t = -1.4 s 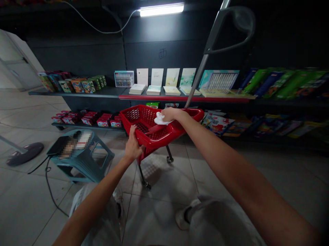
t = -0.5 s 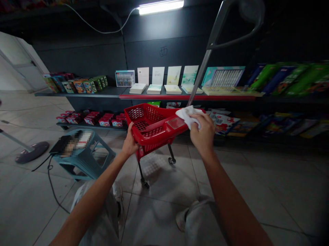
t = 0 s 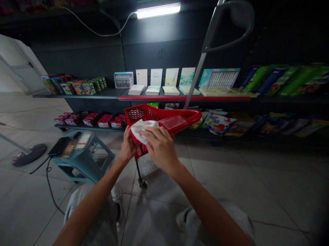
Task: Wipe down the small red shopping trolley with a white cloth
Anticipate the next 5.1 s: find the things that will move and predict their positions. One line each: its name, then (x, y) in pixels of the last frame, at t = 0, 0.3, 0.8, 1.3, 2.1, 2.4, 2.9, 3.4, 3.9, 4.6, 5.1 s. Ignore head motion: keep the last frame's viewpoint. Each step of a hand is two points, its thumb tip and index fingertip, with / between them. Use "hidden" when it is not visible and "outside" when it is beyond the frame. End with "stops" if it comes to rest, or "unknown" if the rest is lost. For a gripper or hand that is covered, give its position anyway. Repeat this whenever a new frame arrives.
small red shopping trolley: (153, 130) (151, 130) (150, 132) (140, 127) (131, 131) (126, 127) (138, 127) (139, 127) (138, 134) (140, 132) (142, 133)
white cloth: (143, 129) (173, 117) (182, 119) (161, 124) (177, 107) (146, 76) (119, 110) (114, 118) (139, 128) (167, 131) (166, 136)
right hand: (149, 140)/(139, 133) (183, 125)/(173, 116) (190, 123)/(182, 117) (167, 128)/(161, 125) (178, 114)/(185, 104) (148, 86)/(147, 76) (122, 113)/(122, 111) (120, 124)/(118, 123) (146, 131)/(143, 129) (173, 136)/(170, 135) (164, 136)/(166, 137)

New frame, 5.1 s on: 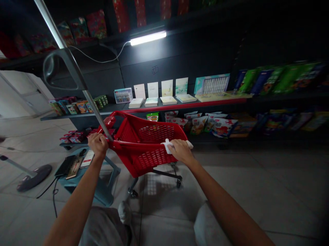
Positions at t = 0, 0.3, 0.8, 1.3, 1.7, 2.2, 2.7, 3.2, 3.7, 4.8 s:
small red shopping trolley: (147, 145) (149, 143) (157, 138) (157, 141) (155, 140) (159, 138) (162, 140) (163, 137) stops
white cloth: (171, 146) (161, 144) (152, 142) (183, 141) (185, 141) (149, 141) (141, 142) (134, 105) (127, 120) (120, 102)
left hand: (102, 137)/(104, 141) (109, 136)/(110, 140) (116, 135)/(117, 140) (116, 134)/(118, 138) (117, 134)/(118, 138) (117, 137)/(120, 141) (119, 138)/(123, 141) (134, 137)/(137, 139) (130, 137)/(131, 140) (126, 137)/(128, 140)
right hand: (169, 145)/(171, 146) (156, 146)/(157, 142) (150, 146)/(150, 140) (184, 143)/(179, 138) (185, 142)/(180, 136) (150, 148)/(144, 138) (144, 149)/(137, 140) (138, 109)/(135, 99) (131, 121)/(131, 116) (119, 107)/(122, 103)

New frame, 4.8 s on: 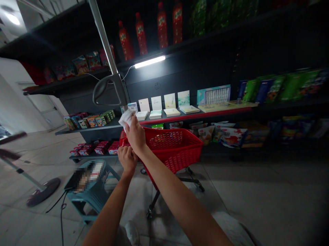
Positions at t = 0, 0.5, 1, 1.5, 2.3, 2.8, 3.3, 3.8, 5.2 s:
small red shopping trolley: (166, 149) (165, 151) (163, 151) (162, 154) (161, 152) (158, 152) stops
white cloth: (126, 118) (137, 143) (156, 150) (188, 149) (185, 159) (162, 161) (145, 165) (142, 167) hidden
right hand: (126, 123)/(128, 119) (136, 148)/(137, 145) (159, 154)/(154, 150) (190, 153)/(185, 146) (182, 160)/(181, 158) (160, 167)/(156, 164) (148, 179)/(139, 170) (144, 176)/(140, 172) unknown

